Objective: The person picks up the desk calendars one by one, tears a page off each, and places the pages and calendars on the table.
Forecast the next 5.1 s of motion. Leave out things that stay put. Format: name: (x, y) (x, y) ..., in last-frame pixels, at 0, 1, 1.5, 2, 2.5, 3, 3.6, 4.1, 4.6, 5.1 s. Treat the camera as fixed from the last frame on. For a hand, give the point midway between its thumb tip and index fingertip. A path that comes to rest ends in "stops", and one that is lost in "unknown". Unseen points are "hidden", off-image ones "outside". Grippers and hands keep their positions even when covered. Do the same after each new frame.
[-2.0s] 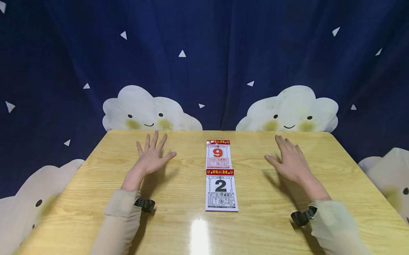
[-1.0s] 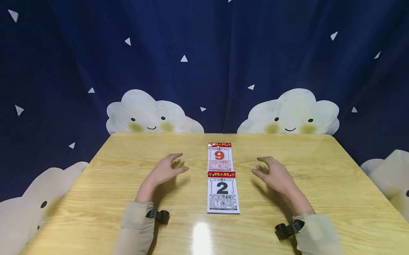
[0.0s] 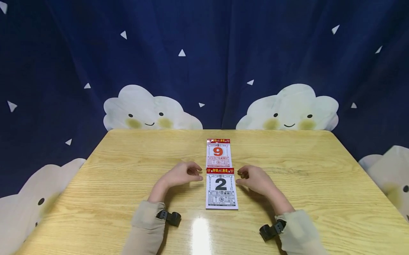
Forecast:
tear-off calendar with red header (2, then 3): (221, 188) (221, 188) (221, 188) (218, 178) (218, 169) (222, 158) (222, 152) (221, 153) (221, 152) (220, 150)
calendar page with black 2: (221, 191) (221, 190) (221, 190) (218, 180) (218, 171) (222, 160) (222, 155) (221, 156) (221, 154) (220, 152)
left hand: (203, 174) (207, 181) (208, 179) (208, 169) (206, 160) (209, 150) (209, 147) stops
right hand: (239, 177) (236, 181) (235, 180) (233, 171) (235, 163) (239, 153) (239, 147) (238, 148) (221, 167) (220, 169)

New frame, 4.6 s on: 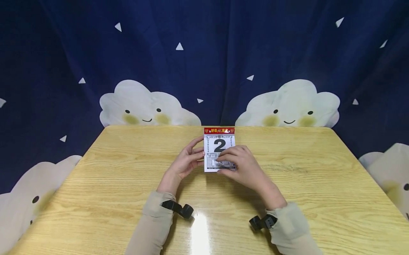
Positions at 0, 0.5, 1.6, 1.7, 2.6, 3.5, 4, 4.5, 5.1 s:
calendar page with black 2: (219, 152) (219, 150) (221, 149) (221, 149) (223, 147) (232, 143) stops
right hand: (220, 166) (218, 167) (223, 160) (224, 160) (235, 148) (244, 139) (244, 135) stops

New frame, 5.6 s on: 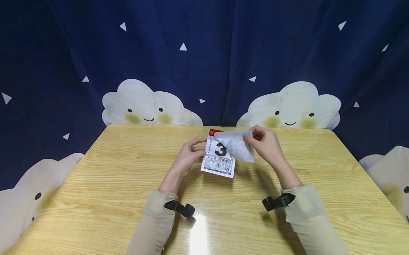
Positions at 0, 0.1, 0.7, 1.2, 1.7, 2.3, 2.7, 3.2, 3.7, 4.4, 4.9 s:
tear-off calendar with red header (2, then 3): (220, 153) (221, 151) (218, 148) (217, 148) (211, 145) (211, 147) (209, 150) (208, 154) (210, 160) (212, 169) (213, 173)
calendar page with black 2: (238, 144) (237, 144) (239, 141) (241, 140) (253, 134) (256, 137) (256, 139) (256, 144) (259, 149) (261, 154) (265, 155)
left hand: (209, 146) (209, 146) (206, 145) (205, 144) (200, 142) (199, 144) (197, 147) (196, 151) (199, 156) (202, 162) (204, 164)
right hand: (248, 137) (248, 137) (253, 136) (256, 135) (269, 132) (271, 135) (271, 137) (272, 142) (274, 147) (275, 150) (275, 152)

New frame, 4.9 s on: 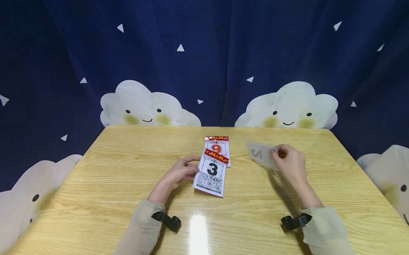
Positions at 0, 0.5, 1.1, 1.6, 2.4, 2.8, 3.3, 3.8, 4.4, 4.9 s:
tear-off calendar with red header (2, then 3): (212, 173) (212, 175) (213, 179) (216, 184) stops
calendar page with black 2: (263, 155) (257, 164) (252, 170) (252, 176) (252, 180) (252, 182) (252, 184) (249, 186) stops
left hand: (202, 165) (203, 167) (204, 171) (205, 176) (206, 180) (205, 179) (203, 178) (203, 167) (203, 154) (205, 151)
right hand: (273, 151) (266, 163) (258, 175) (255, 183) (248, 189) (246, 193) (247, 194) (245, 176) (236, 159) (235, 154)

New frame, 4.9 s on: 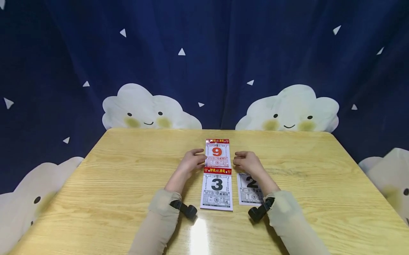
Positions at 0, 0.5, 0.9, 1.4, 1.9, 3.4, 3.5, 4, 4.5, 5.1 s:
tear-off calendar with red header (9, then 10): (217, 153) (219, 153) (219, 152) (221, 152) (221, 149) (219, 142) (219, 142) stops
calendar page with red 9: (217, 154) (219, 153) (219, 152) (221, 153) (221, 149) (219, 144) (219, 144) stops
left hand: (206, 153) (208, 153) (210, 152) (211, 152) (211, 153) (208, 143) stops
right hand: (236, 157) (233, 155) (233, 151) (234, 152) (233, 144) (236, 142) (237, 143) (237, 145) (240, 144) (225, 151)

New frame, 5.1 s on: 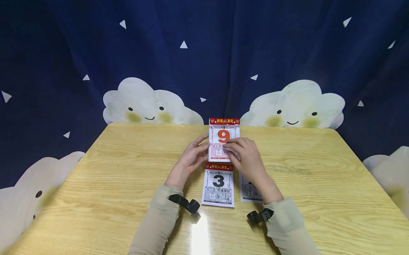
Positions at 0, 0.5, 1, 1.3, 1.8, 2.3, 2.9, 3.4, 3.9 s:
calendar page with red 9: (224, 142) (223, 143) (224, 141) (223, 141) (223, 138) (228, 140) (233, 136) (237, 136) (244, 129)
right hand: (228, 148) (222, 158) (225, 156) (226, 155) (233, 145) (239, 139) (247, 135) (250, 134) (260, 130)

